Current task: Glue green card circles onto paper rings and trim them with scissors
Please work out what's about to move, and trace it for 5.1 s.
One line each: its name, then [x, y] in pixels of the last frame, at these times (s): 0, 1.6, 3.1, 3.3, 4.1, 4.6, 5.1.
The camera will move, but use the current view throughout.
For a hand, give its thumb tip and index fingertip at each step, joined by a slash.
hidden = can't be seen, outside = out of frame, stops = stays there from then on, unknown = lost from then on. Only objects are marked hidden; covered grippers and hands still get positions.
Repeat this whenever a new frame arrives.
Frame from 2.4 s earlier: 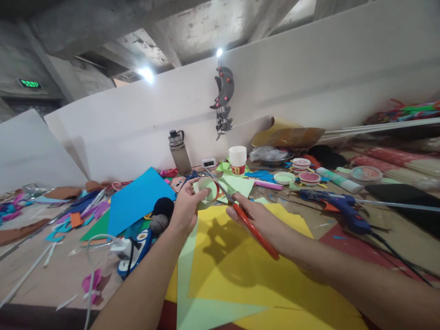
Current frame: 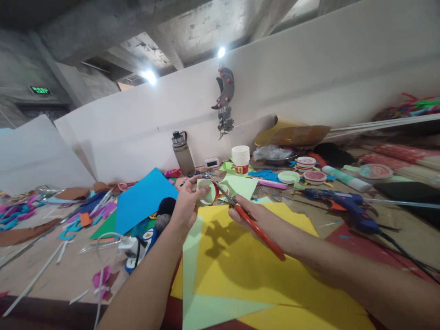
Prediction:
red and yellow handled scissors: [240, 210] [245, 202] [243, 207] stops
red paper ring with green card circle: [208, 192] [216, 183] [210, 190] stops
left hand: [212, 188]/[201, 176] [206, 182]/[204, 176] [212, 188]/[208, 182] [210, 187]/[207, 183] [212, 187]/[209, 183] stops
right hand: [227, 214]/[234, 216] [231, 200]/[240, 208] [229, 209]/[236, 213] stops

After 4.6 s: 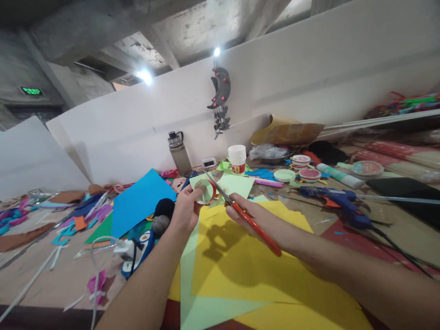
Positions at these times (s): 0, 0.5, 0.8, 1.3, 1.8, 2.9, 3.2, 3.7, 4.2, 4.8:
large green card offcut: [199, 180] [199, 181] [200, 180] [203, 178] [204, 178] [206, 176] [209, 178] [210, 178] [211, 180] hidden
left hand: [209, 189]/[205, 181] [210, 188]/[207, 182] [210, 188]/[207, 181] [208, 187]/[201, 183] [213, 191]/[203, 180] [207, 186]/[198, 177] [212, 191]/[202, 177] [209, 188]/[199, 176] stops

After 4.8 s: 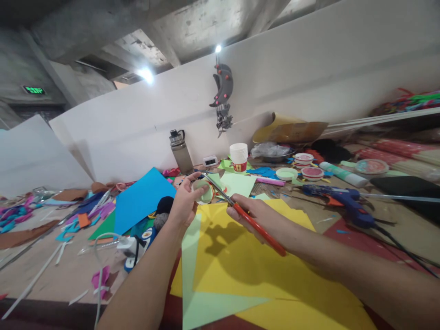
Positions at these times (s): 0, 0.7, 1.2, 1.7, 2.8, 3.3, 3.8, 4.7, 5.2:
thin curved green card strip: hidden [202, 209] [205, 211] [204, 210] [201, 209] [204, 211] [207, 213] [212, 208] [214, 210]

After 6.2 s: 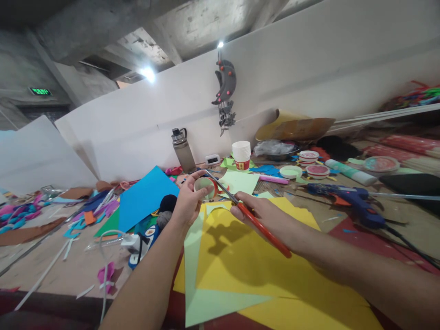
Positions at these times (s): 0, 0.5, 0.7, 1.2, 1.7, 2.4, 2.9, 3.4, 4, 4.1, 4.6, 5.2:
red and yellow handled scissors: [243, 208] [243, 209] [242, 205] [247, 196] [244, 201] [243, 203] [243, 204] [242, 204] [241, 204] [241, 204] [245, 194] [252, 189]
red paper ring with green card circle: [205, 189] [206, 189] [207, 189] [216, 195] [219, 195] [208, 194] [208, 195] [208, 194] [208, 195] [208, 195] [224, 206] [234, 206]
left hand: [214, 190]/[205, 171] [214, 190]/[205, 170] [214, 189]/[204, 171] [221, 197]/[215, 186] [222, 192]/[222, 191] [213, 192]/[215, 190] [213, 193]/[215, 189] [213, 192]/[215, 188] [213, 192]/[216, 189] [214, 192]/[216, 190] [230, 205]/[228, 201] [236, 216]/[238, 190]
right hand: [229, 212]/[236, 213] [228, 212]/[238, 213] [228, 209]/[235, 209] [231, 202]/[235, 193] [230, 205]/[232, 198] [231, 207]/[242, 211] [231, 208]/[242, 211] [230, 210]/[238, 211] [229, 209]/[239, 212] [229, 210]/[239, 212] [229, 205]/[235, 197] [235, 196]/[242, 196]

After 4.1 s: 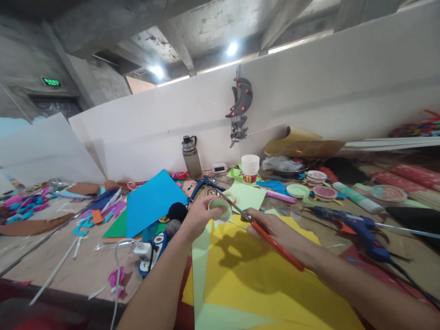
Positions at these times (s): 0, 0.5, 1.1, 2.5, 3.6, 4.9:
red and yellow handled scissors: [254, 224] [258, 213] [265, 209] [257, 218] [271, 201] [267, 201]
red paper ring with green card circle: [220, 209] [234, 220] [245, 223] [210, 202] [211, 206] [211, 206]
left hand: [227, 209]/[229, 205] [241, 222]/[239, 217] [248, 235]/[249, 207] [215, 208]/[210, 194] [252, 250]/[249, 237] [227, 187]/[226, 190]
right hand: [243, 228]/[250, 230] [242, 223]/[246, 214] [248, 214]/[254, 214] [247, 226]/[243, 211] [257, 201]/[265, 203] [252, 204]/[255, 199]

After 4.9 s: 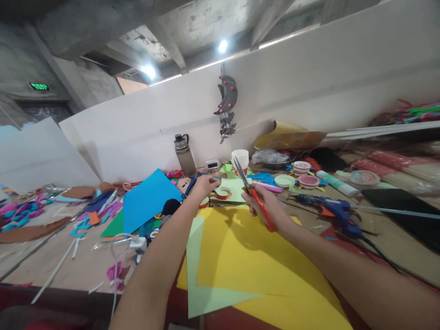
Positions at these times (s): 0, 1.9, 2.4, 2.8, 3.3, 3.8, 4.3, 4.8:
red and yellow handled scissors: [252, 192] [239, 229] stops
red paper ring with green card circle: [203, 201] [215, 191] [208, 183] [196, 178] [189, 174] [192, 176] [197, 180] [200, 180]
pale green card-covered ring: [285, 181] hidden hidden [274, 169] [220, 212] [211, 247] stops
left hand: [218, 182]/[218, 185] [223, 197]/[216, 181] [213, 183]/[206, 175] [205, 181]/[197, 171] [194, 175]/[190, 173] [196, 175]/[194, 174] [201, 177]/[199, 176] [198, 176]/[202, 178]
right hand: [239, 195]/[243, 191] [274, 177]/[278, 165] unknown

